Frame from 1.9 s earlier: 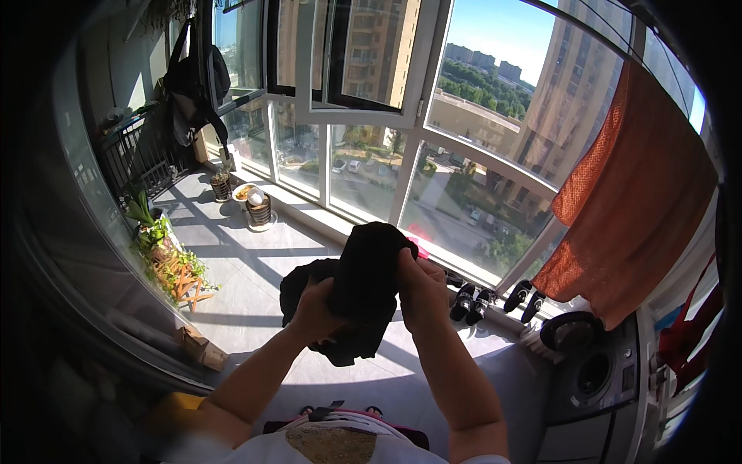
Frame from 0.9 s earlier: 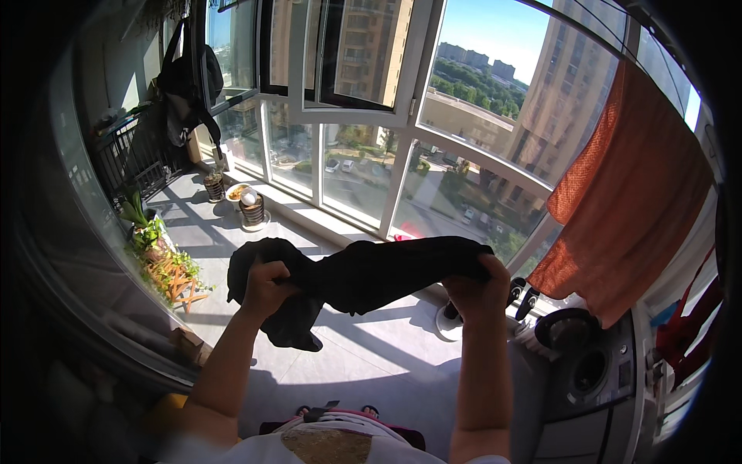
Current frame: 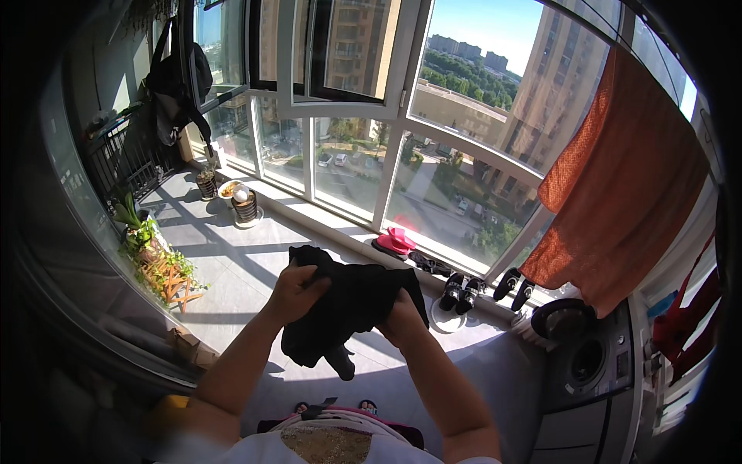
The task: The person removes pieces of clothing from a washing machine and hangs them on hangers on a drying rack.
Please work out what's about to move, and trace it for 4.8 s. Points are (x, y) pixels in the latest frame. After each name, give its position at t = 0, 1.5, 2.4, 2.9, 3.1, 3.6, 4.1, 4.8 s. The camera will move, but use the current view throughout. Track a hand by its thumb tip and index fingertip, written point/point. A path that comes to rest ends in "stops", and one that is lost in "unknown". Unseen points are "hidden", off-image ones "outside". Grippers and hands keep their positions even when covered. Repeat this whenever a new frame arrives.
black pants: (345, 302) (337, 291) (336, 295) (336, 290) (331, 290) (342, 301) (345, 288) (315, 271)
left hand: (328, 284)/(321, 285) (319, 247)/(335, 254) (323, 244)/(331, 241) (275, 219)/(290, 204) (307, 226)/(318, 214) (343, 273)/(325, 229) (280, 263)/(284, 246) (264, 194)/(274, 186)
right hand: (368, 292)/(364, 276) (347, 297)/(355, 270) (362, 320)/(368, 278) (419, 294)/(447, 276) (345, 308)/(372, 267) (380, 228)/(372, 202) (417, 221)/(406, 190) (425, 211)/(416, 198)

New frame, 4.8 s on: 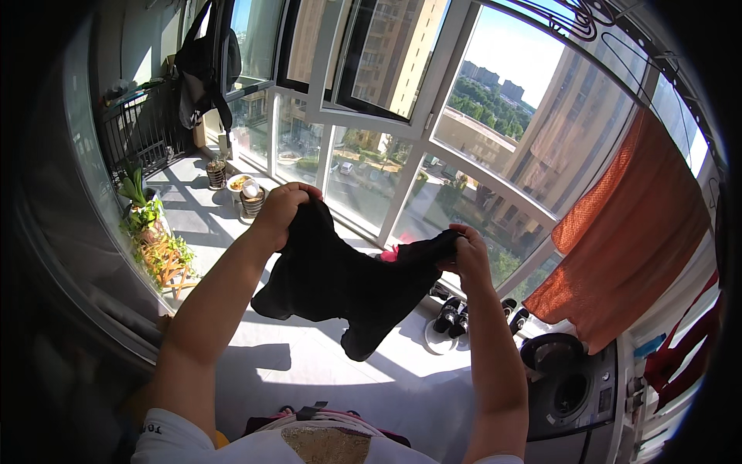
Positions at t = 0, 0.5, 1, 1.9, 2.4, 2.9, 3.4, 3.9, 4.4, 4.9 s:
black pants: (348, 284) (326, 256) (362, 142) (358, 77) (328, 183) (332, 186) (339, 168) (352, 196) (355, 215) (361, 222)
pink plastic hanger: hidden outside outside outside (427, 161) (466, 170) (411, 183) (415, 163) (399, 172) (406, 173)
left hand: (307, 200)/(319, 194) (332, 183)/(349, 164) (371, 67)/(383, 64) outside (351, 137)/(372, 118) (347, 116)/(351, 114) (356, 83)/(363, 83) (317, 130)/(323, 130) (341, 152)/(339, 154) (347, 151)/(337, 157)
right hand: (458, 241)/(450, 227) (363, 179)/(353, 153) (531, 1)/outside (545, 6)/(546, 15) (422, 161)/(415, 172) (486, 159)/(446, 168) (423, 181)/(389, 191) (411, 156)/(420, 195) (387, 168)/(398, 188) (398, 168)/(405, 188)

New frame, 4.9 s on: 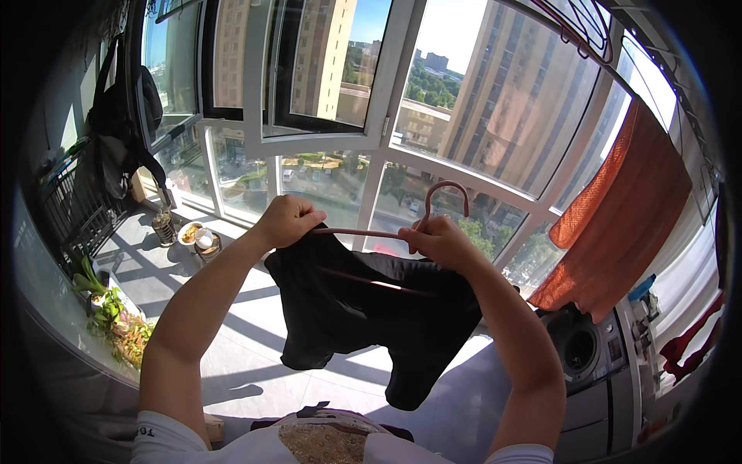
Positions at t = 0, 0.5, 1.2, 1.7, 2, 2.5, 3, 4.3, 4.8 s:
black pants: (371, 307) (370, 299) (360, 266) (352, 272) (337, 251) (244, 200) (244, 97) (355, 65) (374, 63)
pink plastic hanger: (413, 237) (412, 228) (403, 162) (408, 163) (382, 117) (254, 48) outside hidden hidden
left hand: (323, 216)/(310, 226) (348, 224)/(343, 213) (332, 163)/(330, 157) (333, 164)/(330, 156) (293, 129)/(289, 98) (168, 117)/(164, 88) outside (219, 66)/(209, 52) (261, 197)/(217, 154)
right hand: (399, 229)/(410, 249) (401, 228)/(409, 235) (466, 191)/(459, 209) (446, 218)/(455, 200) (440, 172)/(448, 164) (332, 89)/(346, 82) outside (514, 51)/(573, 62) (465, 267)/(506, 238)

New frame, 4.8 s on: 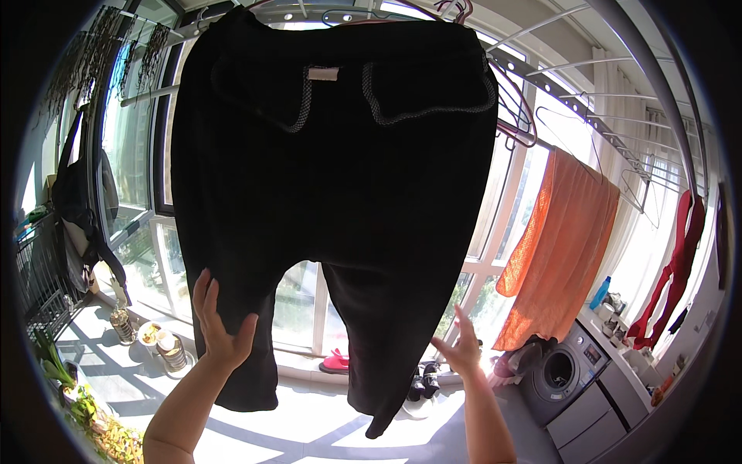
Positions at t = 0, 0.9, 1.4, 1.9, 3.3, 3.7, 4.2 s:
black pants: (336, 191) (316, 218) (332, 207) (345, 192) (272, 214) (270, 234) (317, 255)
left hand: (253, 314)/(212, 278) (339, 358)/(308, 310) (315, 259)/(310, 249) (317, 256)/(320, 253) (150, 223)/(162, 225) (189, 298)/(184, 283) (252, 454)/(249, 446)
right hand: (429, 339)/(457, 308) (383, 404)/(383, 391) (472, 254)/(448, 258) (499, 164)/(486, 175) (355, 251)/(338, 239) (276, 332)/(274, 314) (295, 436)/(291, 418)

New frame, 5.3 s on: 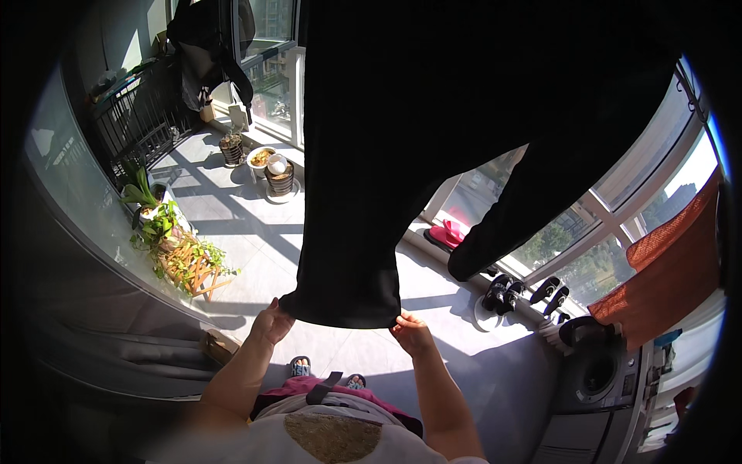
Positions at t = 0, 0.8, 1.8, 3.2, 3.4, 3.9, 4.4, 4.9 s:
black pants: (452, 99) (489, 124) (539, 29) (492, 39) (519, 50) (552, 68) (586, 108) (578, 97)
left hand: (283, 309)/(279, 296) (316, 302)/(319, 290) (360, 40)/(372, 40) (335, 85)/(347, 81) (336, 64)/(337, 53) (565, 170)/(547, 146) (563, 175)/(550, 161) (539, 228)/(538, 217)
right hand: (398, 322)/(390, 310) (391, 331)/(390, 325) (592, 127)/(602, 136) (428, 160)/(463, 126) (361, 292)/(367, 259) (616, 212)/(633, 218) (643, 231)/(637, 231) (473, 372)/(474, 329)

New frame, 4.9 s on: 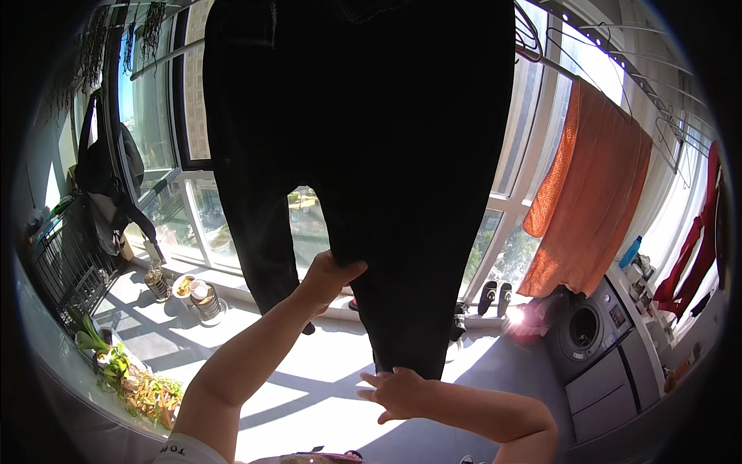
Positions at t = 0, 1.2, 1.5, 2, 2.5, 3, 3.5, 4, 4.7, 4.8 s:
black pants: (348, 139) (321, 188) (259, 236) (181, 210) (190, 164) (227, 164) (205, 163) (119, 269) (195, 256) (228, 251)
left hand: (362, 267)/(363, 257) (293, 274)/(297, 268) (328, 335)/(258, 272) (262, 348)/(227, 343) (260, 326)/(205, 342) (305, 268)/(237, 311) (319, 383)/(300, 413) (367, 416)/(353, 442) (393, 386)/(367, 406) (371, 360)/(354, 379)
right hand: (374, 407)/(356, 372) (376, 380)/(379, 327) (318, 381)/(312, 354) (344, 389)/(303, 360) (355, 366)/(335, 363) (355, 356)/(324, 353) (245, 172)/(236, 142) (342, 389)/(331, 387) (349, 309)/(317, 322) (334, 306)/(320, 308)

